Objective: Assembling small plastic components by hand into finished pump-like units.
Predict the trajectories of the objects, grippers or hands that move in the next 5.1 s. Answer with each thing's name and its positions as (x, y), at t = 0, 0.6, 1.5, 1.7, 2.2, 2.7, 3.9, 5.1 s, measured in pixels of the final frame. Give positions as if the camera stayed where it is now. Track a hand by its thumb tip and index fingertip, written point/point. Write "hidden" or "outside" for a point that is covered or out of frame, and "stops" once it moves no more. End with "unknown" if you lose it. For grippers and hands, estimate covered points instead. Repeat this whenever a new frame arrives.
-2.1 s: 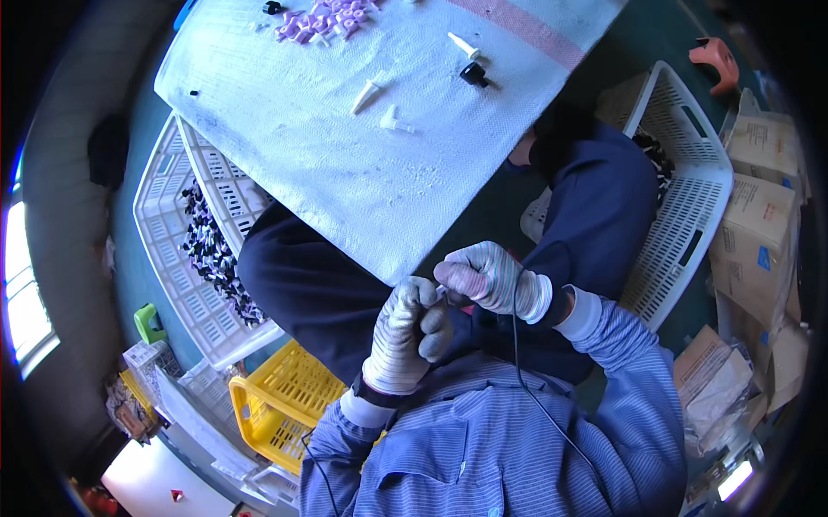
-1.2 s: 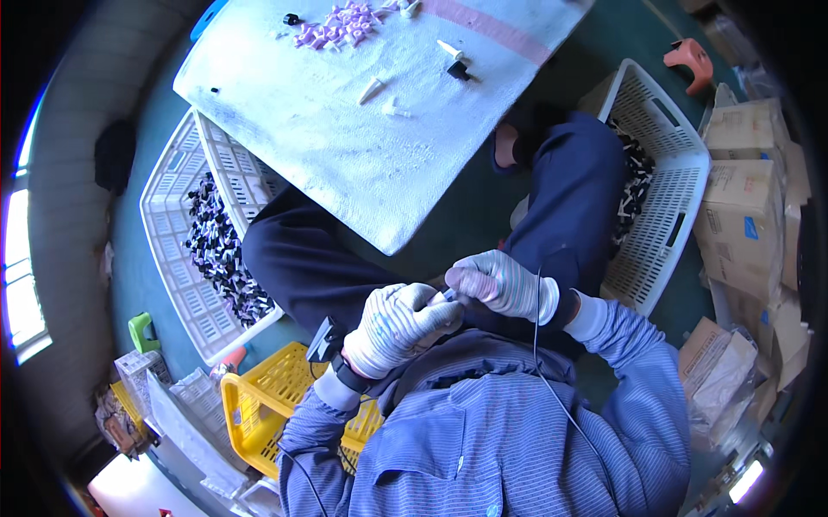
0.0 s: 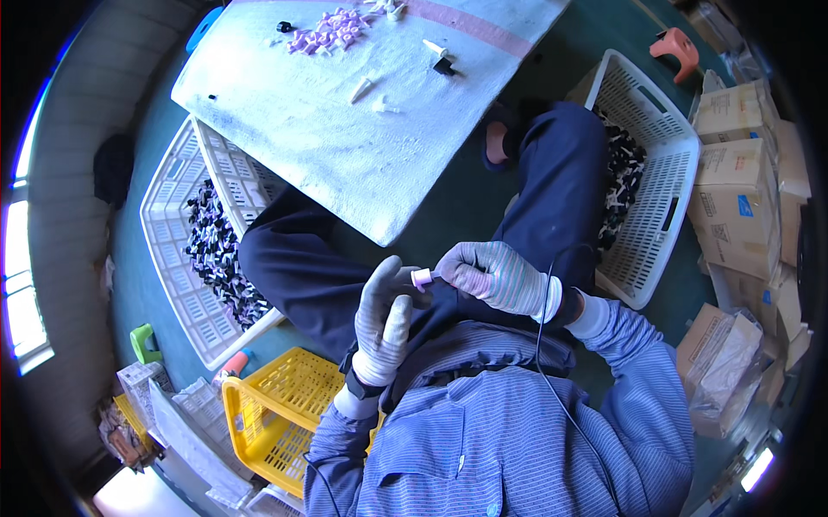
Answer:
pink pump head with stem: (422, 278) (415, 275) (396, 232) (364, 203) (323, 131) (327, 130) (319, 154) hidden
left hand: (408, 302)/(391, 261) (415, 278)/(418, 258) (392, 234)/(399, 223) (365, 204)/(369, 193) (320, 131)/(330, 125) (323, 129)/(333, 124) (306, 153)/(344, 154) (313, 179)/(380, 182)
right hand: (446, 273)/(443, 275) (453, 267)/(437, 263) (433, 237)/(421, 234) (433, 197)/(425, 195) (413, 123)/(414, 121) (369, 82)/(382, 74) (394, 148)/(395, 155) (391, 189)/(395, 191)

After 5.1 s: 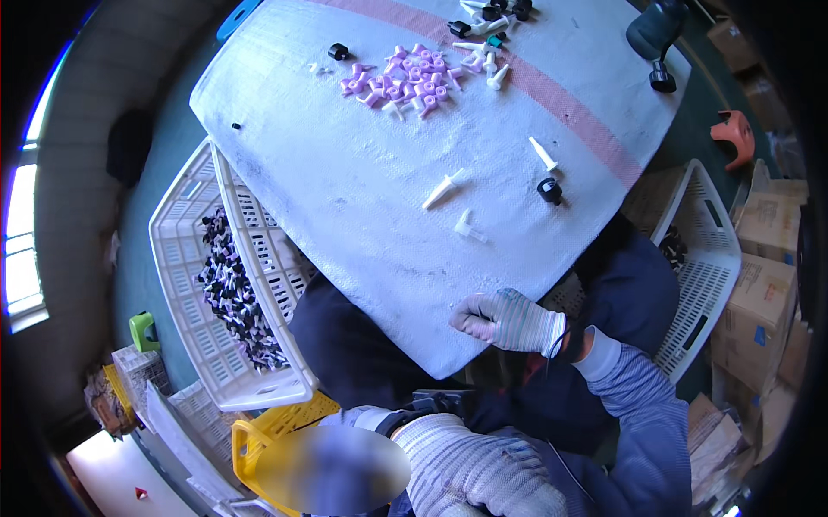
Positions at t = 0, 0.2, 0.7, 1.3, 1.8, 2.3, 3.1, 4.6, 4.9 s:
left hand: outside outside outside outside outside outside outside outside (394, 361)/(419, 330)
right hand: (458, 329)/(458, 320) (459, 325)/(460, 317) (461, 322)/(460, 316) (461, 323)/(458, 316) (465, 319)/(463, 313) (457, 323)/(457, 315) (451, 325)/(453, 316) (462, 324)/(465, 315) (486, 300)/(475, 294)

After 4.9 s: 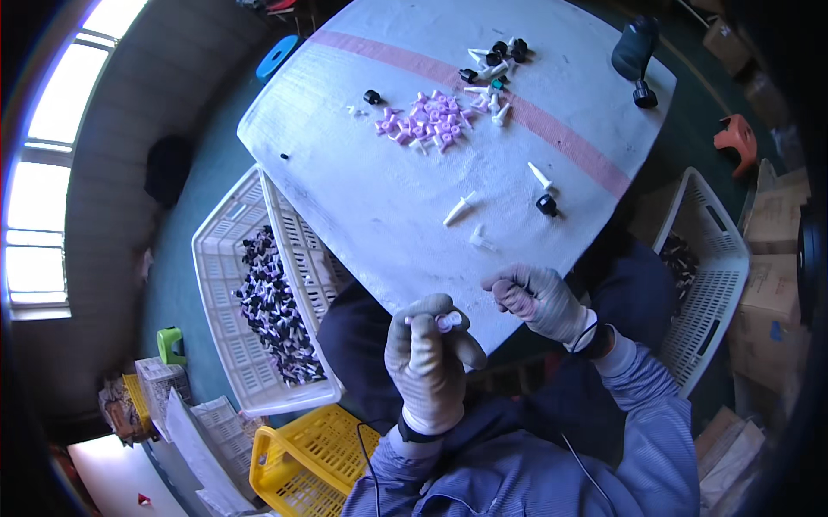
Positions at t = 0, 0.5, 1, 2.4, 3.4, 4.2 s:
pink pump head with stem: (446, 322) (459, 357) hidden hidden hidden hidden
left hand: (418, 315)/(438, 300) (435, 351)/(464, 340) (475, 371)/(477, 363) (494, 348)/(501, 340) (499, 299)/(501, 292) (491, 309)/(489, 299)
right hand: (495, 294)/(487, 292) (490, 361)/(478, 337) (484, 388)/(501, 370) (514, 364)/(529, 360) (647, 322)/(644, 325) (638, 284)/(643, 282)

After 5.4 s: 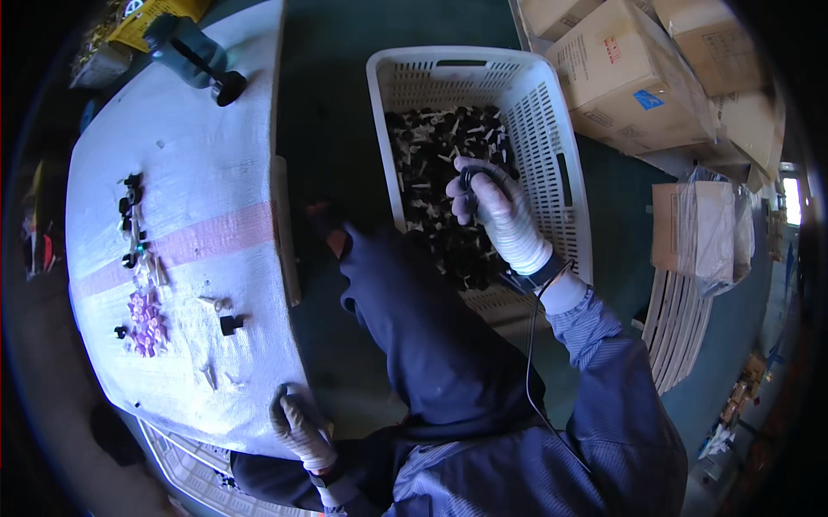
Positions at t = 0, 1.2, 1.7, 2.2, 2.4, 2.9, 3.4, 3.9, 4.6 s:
white tapered pump tube: (210, 376) (210, 376) (210, 376) (213, 388) (215, 393) (219, 405) (227, 390) hidden hidden
black screw cap: (468, 182) hidden (198, 425) (202, 424) (203, 420) (210, 406) (214, 395) (204, 412) (193, 427)
left hand: (283, 400)/(281, 388) (272, 406)/(242, 385) (197, 430)/(201, 408) (196, 428)/(196, 412) (197, 424)/(197, 410) (201, 411)/(204, 398) (204, 405)/(204, 386) (192, 432)/(190, 401) (185, 448)/(178, 418)
right hand: (476, 177)/(459, 165) (251, 410)/(252, 391) (214, 374)/(208, 349) (211, 355)/(207, 340) (212, 357)/(199, 349) (213, 416)/(223, 401) (221, 401)/(225, 391) (223, 410)/(217, 398) (211, 426)/(217, 420)

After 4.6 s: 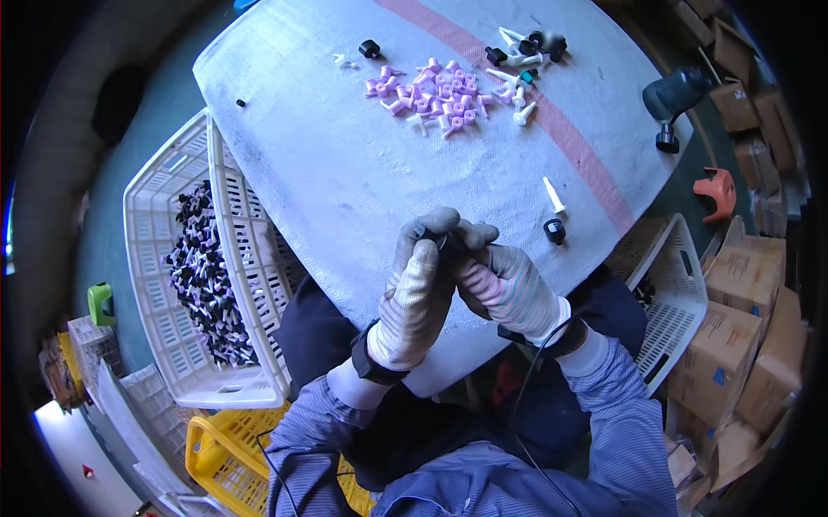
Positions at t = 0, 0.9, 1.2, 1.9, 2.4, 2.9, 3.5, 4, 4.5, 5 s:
black screw cap: (436, 239) hidden hidden (412, 260) (418, 255) (422, 247) (437, 235) (441, 239) hidden hidden
left hand: (425, 251)/(456, 214) (451, 237)/(470, 259) (458, 253)/(472, 278) (445, 240)/(465, 254) (448, 231)/(468, 253) (465, 236)/(458, 232) (468, 223)/(461, 222) (467, 231)/(461, 225) (463, 236)/(458, 229) (451, 244)/(443, 234)
right hand: (456, 266)/(440, 263) (450, 284)/(443, 266) (445, 294)/(426, 280) (440, 280)/(435, 256) (442, 274)/(436, 255) (443, 266)/(442, 254) (460, 253)/(461, 240) (475, 236)/(470, 216) (460, 247)/(460, 235) (457, 252)/(455, 239)

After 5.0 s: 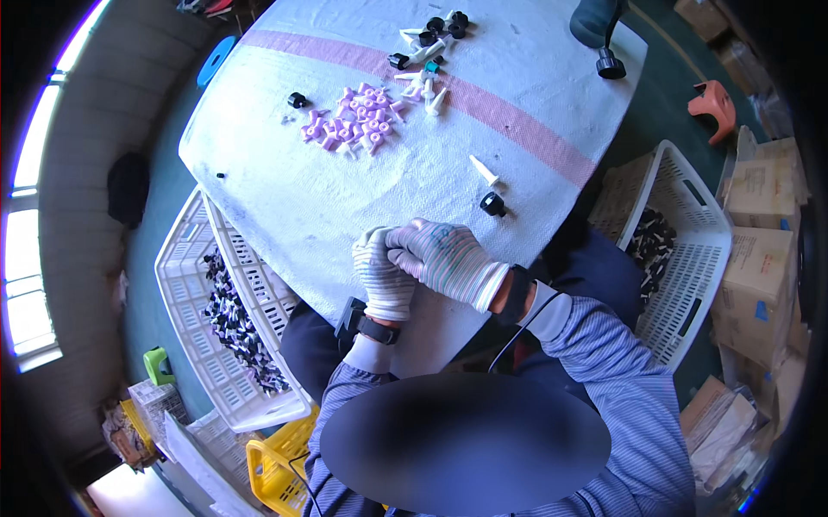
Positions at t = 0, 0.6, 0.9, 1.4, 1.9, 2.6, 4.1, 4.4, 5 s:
black screw cap: hidden (379, 242) (358, 223) (380, 213) (375, 214) (370, 218) (345, 273) (383, 255) (379, 250)
left hand: (411, 243)/(400, 236) (406, 233)/(398, 234) (391, 204)/(384, 211) (405, 200)/(397, 209) (402, 200)/(389, 215) (404, 205)/(391, 206) (377, 241)/(381, 246) (404, 242)/(397, 249) (400, 236)/(389, 243)
right hand: (397, 251)/(397, 240) (413, 234)/(416, 222) (421, 220)/(427, 211) (428, 224)/(431, 213) (426, 228)/(430, 215) (422, 245)/(429, 233) (421, 230)/(424, 219) (424, 231)/(428, 220) (417, 245)/(422, 235)

